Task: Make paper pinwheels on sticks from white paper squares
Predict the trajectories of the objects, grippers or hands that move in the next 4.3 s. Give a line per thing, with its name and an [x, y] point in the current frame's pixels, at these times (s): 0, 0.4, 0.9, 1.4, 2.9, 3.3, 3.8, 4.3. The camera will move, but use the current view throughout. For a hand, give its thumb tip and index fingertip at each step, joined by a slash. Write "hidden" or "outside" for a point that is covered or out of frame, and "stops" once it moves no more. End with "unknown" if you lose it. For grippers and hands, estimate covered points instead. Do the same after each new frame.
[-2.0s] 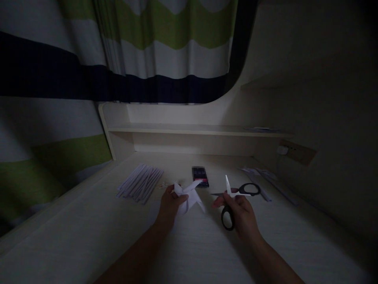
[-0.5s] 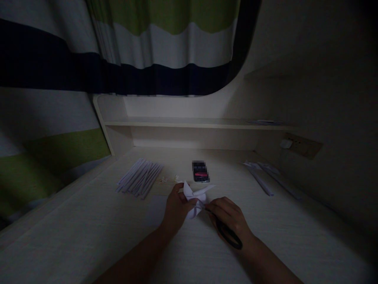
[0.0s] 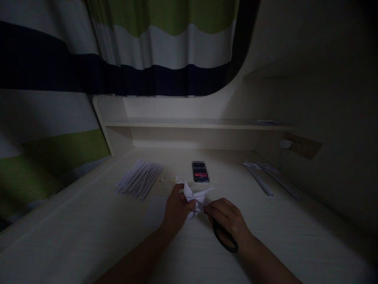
right hand: [210, 220]/[202, 211] [212, 221]/[201, 212] [211, 219]/[202, 212] [207, 219]/[202, 213] [209, 216]/[203, 215] [208, 217]/[202, 214] [211, 226]/[201, 215] [206, 210]/[208, 221]

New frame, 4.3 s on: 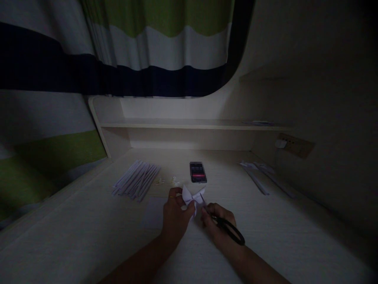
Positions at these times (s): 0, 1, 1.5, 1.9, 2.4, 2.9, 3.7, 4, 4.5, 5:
black-handled scissors: [220, 222] [220, 221] [220, 233] [223, 223] [222, 223] [223, 225] [223, 231] [222, 225] [218, 218] [221, 233]
right hand: [204, 210]/[205, 221] [203, 208]/[207, 220] [206, 216]/[206, 223] [204, 209]/[207, 218] [202, 208]/[204, 218] [204, 212]/[206, 219] [206, 218]/[205, 221] [204, 211]/[203, 217] [205, 203]/[204, 214] [205, 219]/[204, 222]

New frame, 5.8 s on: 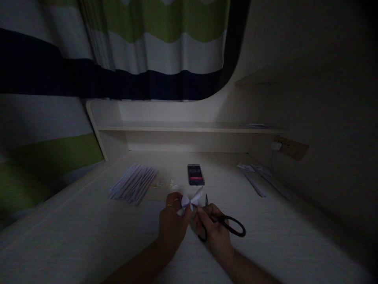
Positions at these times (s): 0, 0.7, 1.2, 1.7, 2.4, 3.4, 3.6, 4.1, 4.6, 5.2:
white paper pinwheel: [191, 202] [190, 202] [191, 201] [190, 202] [189, 201] [196, 201] [195, 201] [191, 201] [190, 202] [181, 194]
black-handled scissors: [216, 221] [217, 227] [211, 220] [216, 237] [213, 217] [212, 223] [214, 220] [212, 238] [218, 231] [220, 211]
left hand: [189, 205]/[181, 197] [188, 205]/[181, 197] [188, 204]/[183, 199] [189, 205]/[181, 197] [187, 203]/[179, 196] [191, 206]/[189, 201] [191, 205]/[185, 200] [190, 203]/[180, 196] [191, 204]/[181, 197] [180, 194]/[170, 188]
right hand: [199, 209]/[199, 220] [198, 212]/[200, 221] [200, 206]/[197, 217] [199, 222]/[196, 224] [198, 205]/[198, 216] [202, 204]/[197, 212] [202, 203]/[201, 213] [199, 220]/[194, 220] [199, 213]/[201, 220] [209, 201]/[208, 203]

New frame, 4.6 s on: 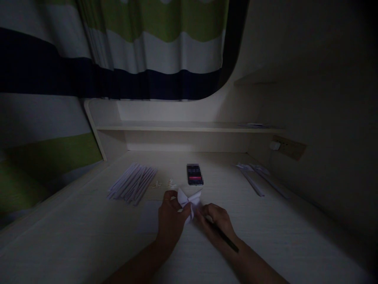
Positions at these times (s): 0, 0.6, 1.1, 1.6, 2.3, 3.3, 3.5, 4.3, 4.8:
white paper pinwheel: [190, 201] [181, 194] [150, 177] [152, 180] [157, 182] [188, 200] stops
black-handled scissors: [217, 230] [219, 210] [197, 223] [194, 234] stops
left hand: [190, 203]/[180, 197] [179, 193]/[169, 188] [150, 178]/[143, 177] [153, 182]/[147, 180] [156, 184]/[150, 181] [189, 201]/[180, 193] stops
right hand: [199, 212]/[200, 219] [209, 201]/[207, 203] [199, 221]/[190, 214] [179, 193]/[176, 196] [172, 191]/[173, 192] [198, 204]/[195, 207] [196, 205]/[194, 208] [196, 205]/[194, 208] [193, 207]/[193, 212]

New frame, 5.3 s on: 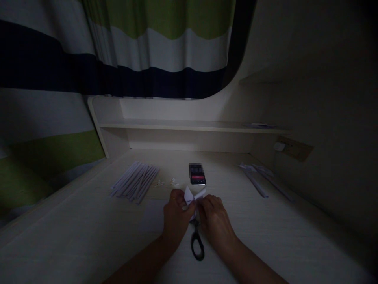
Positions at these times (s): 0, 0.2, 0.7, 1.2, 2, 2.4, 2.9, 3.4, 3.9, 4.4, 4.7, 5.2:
right hand: [201, 205]/[196, 209] [201, 205]/[197, 209] [200, 209]/[195, 210] [199, 204]/[202, 209] [203, 206]/[198, 210] [200, 203]/[198, 200] [201, 203]/[198, 205] [202, 202]/[200, 207] [203, 202]/[200, 206] [203, 202]/[199, 201] [202, 204]/[198, 203] [201, 200]/[202, 202]

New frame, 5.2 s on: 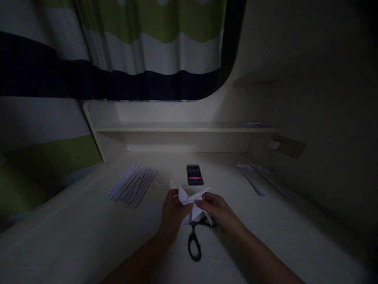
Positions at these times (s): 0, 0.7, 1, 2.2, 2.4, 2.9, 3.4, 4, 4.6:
white paper pinwheel: [193, 203] [193, 201] [193, 206] [193, 210] [193, 207] [193, 203] [191, 203] [200, 199] [202, 197]
small white plastic pin: [193, 202] [193, 200] [192, 206] [191, 210] [193, 206] [193, 204] hidden hidden hidden
left hand: [194, 203]/[182, 193] [184, 194]/[180, 189] [187, 203]/[182, 193] [188, 211]/[188, 203] [186, 201]/[186, 198] [196, 208]/[186, 191] [195, 209]/[185, 190] [160, 187]/[160, 185] unknown
right hand: [196, 201]/[197, 203] [197, 199]/[197, 203] [196, 204]/[194, 206] [195, 206]/[197, 215] [197, 202]/[196, 207] [194, 203]/[197, 206] [192, 204]/[193, 201] [199, 197]/[200, 195] [202, 196]/[201, 194]

